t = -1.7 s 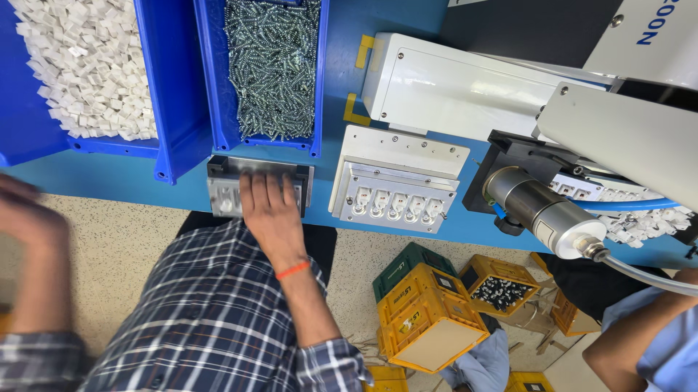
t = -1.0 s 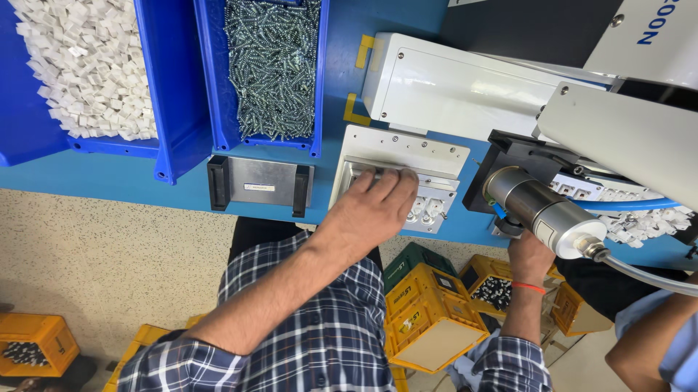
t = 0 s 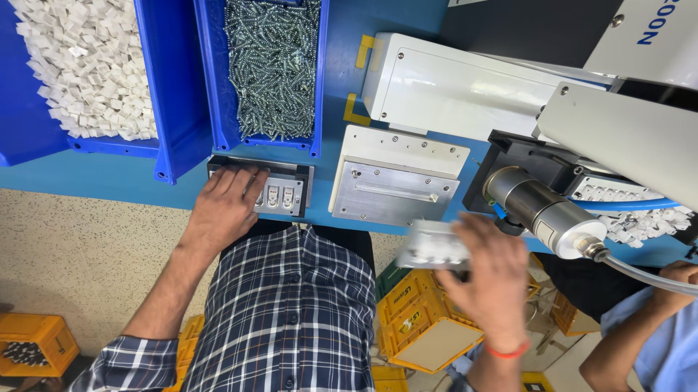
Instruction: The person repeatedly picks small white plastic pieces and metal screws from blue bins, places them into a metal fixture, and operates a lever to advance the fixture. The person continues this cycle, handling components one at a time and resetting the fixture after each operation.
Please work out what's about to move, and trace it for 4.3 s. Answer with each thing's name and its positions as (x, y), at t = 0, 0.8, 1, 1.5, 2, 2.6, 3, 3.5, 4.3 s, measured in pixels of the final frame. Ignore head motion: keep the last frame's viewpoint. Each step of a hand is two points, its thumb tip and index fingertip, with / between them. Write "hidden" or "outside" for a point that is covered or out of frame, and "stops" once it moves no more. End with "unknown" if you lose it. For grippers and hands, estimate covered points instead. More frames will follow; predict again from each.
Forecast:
metal fixture plate with five white parts: (449, 246) (398, 200) stops
bunch of metal screws: hidden hidden hidden hidden hidden (254, 117) (243, 124) (240, 119) (236, 113)
left hand: (252, 212)/(262, 171) (264, 231)/(256, 202) (267, 237)/(261, 213) (289, 173)/(289, 147) (290, 99)/(289, 88) (247, 109)/(256, 99) (244, 127)/(254, 107) (241, 119)/(253, 99) (239, 114)/(248, 94)
right hand: (441, 261)/(462, 228) (457, 206)/(498, 179) (510, 172)/(548, 154) (526, 164)/(577, 151) (455, 240)/(464, 232) (423, 265)/(428, 259) (362, 268)/(368, 262) (348, 268)/(353, 261) (342, 264)/(344, 259)

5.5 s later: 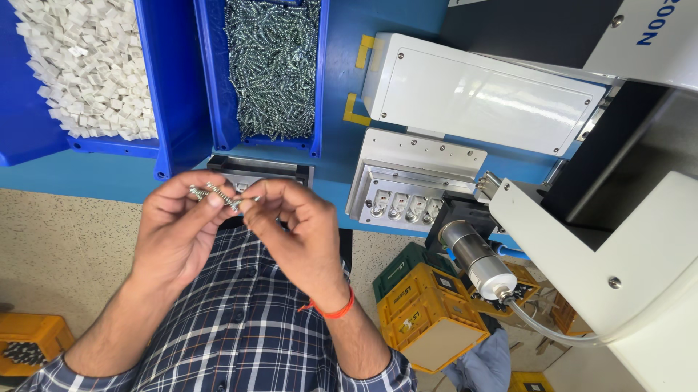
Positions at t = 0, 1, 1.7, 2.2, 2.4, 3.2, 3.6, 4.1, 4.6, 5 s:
bunch of metal screws: (213, 195) (167, 219) (195, 252) (205, 239) (194, 233) (179, 230) (199, 236) (203, 236) (183, 219) (203, 220)
left hand: (215, 196)/(220, 179) (164, 220)/(169, 211) (208, 256)/(211, 235) (214, 246)/(221, 229) (201, 238)/(208, 222) (184, 237)/(193, 224) (208, 242)/(216, 224) (220, 239)/(228, 227) (193, 218)/(201, 216) (208, 222)/(217, 222)
right hand: (240, 204)/(239, 188) (238, 179)/(250, 147) (219, 266)/(225, 250) (243, 242)/(245, 255) (245, 242)/(253, 247) (289, 209)/(291, 206) (269, 215)/(269, 201) (218, 250)/(224, 239) (272, 207)/(273, 200) (275, 202)/(273, 198)

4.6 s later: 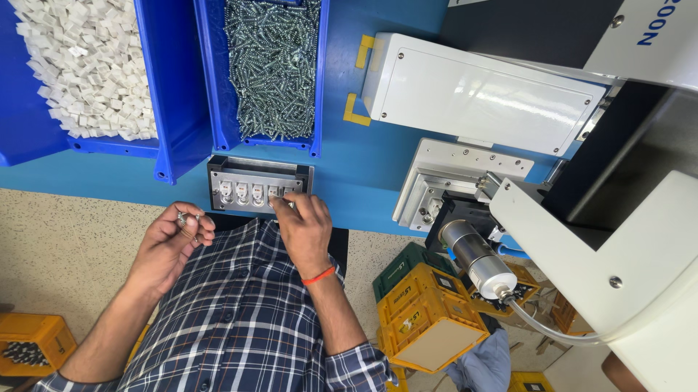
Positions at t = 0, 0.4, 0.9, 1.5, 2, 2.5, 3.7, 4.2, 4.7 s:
bunch of metal screws: (183, 219) (203, 219) (220, 222) (204, 221) (197, 219) (191, 218) hidden (166, 222) hidden
left hand: (193, 218)/(201, 216) (208, 221)/(217, 222) (232, 225)/(244, 225) (205, 224)/(222, 214) (214, 243)/(218, 221) (195, 221)/(204, 215) (185, 216)/(197, 217) (167, 223)/(174, 211) (142, 101)/(111, 53)
right hand: (273, 207)/(273, 200) (275, 201)/(274, 198) (241, 235)/(242, 230) (260, 205)/(258, 195) (214, 234)/(221, 228) (242, 209)/(242, 203) (216, 226)/(219, 219) (231, 203)/(229, 197) (248, 242)/(253, 233)

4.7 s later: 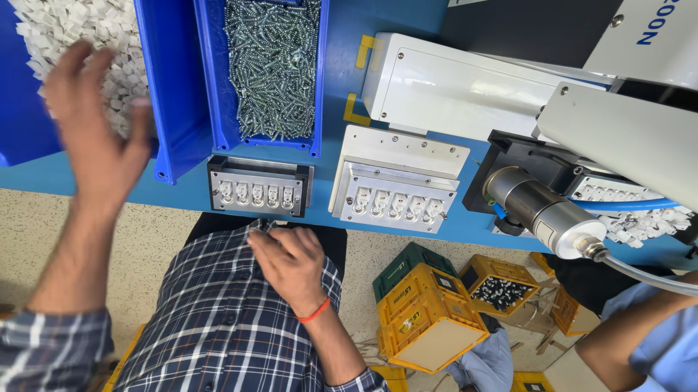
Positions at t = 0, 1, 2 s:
handful of small white plastic pieces: hidden (65, 104) (154, 203)
left hand: (142, 102)/(111, 54) (46, 97)/(67, 121) (137, 200)/(152, 205)
right hand: (248, 244)/(253, 234) (239, 254)/(249, 236) (205, 226)/(201, 213)

